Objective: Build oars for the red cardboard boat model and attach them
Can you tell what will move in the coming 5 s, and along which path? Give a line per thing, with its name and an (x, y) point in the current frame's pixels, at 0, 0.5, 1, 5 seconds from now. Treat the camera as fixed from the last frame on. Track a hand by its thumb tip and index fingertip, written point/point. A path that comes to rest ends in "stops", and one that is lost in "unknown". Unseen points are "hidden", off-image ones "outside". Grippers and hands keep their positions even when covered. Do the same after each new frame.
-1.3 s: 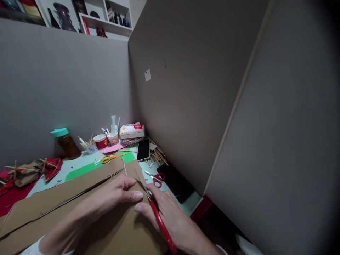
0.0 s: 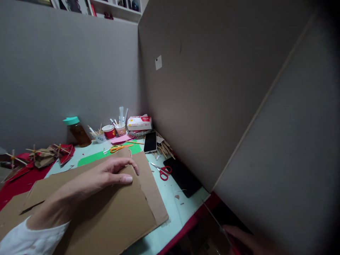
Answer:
large red-handled scissors: hidden hidden (175, 208) (117, 175)
brown cardboard sheet: (104, 216) (93, 225) (87, 243) (87, 243)
left hand: (135, 176)/(138, 174) (133, 183)/(140, 176) (118, 239)/(137, 223) unknown

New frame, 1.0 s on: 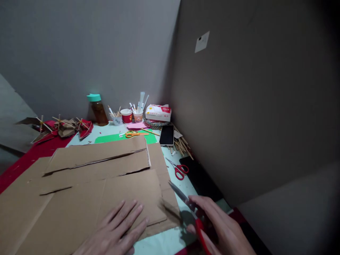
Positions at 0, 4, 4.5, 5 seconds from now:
large red-handled scissors: (195, 216) (134, 162) stops
right hand: (197, 222)/(188, 202) (95, 184)/(93, 186) (96, 177)/(93, 179) (136, 188)/(129, 192)

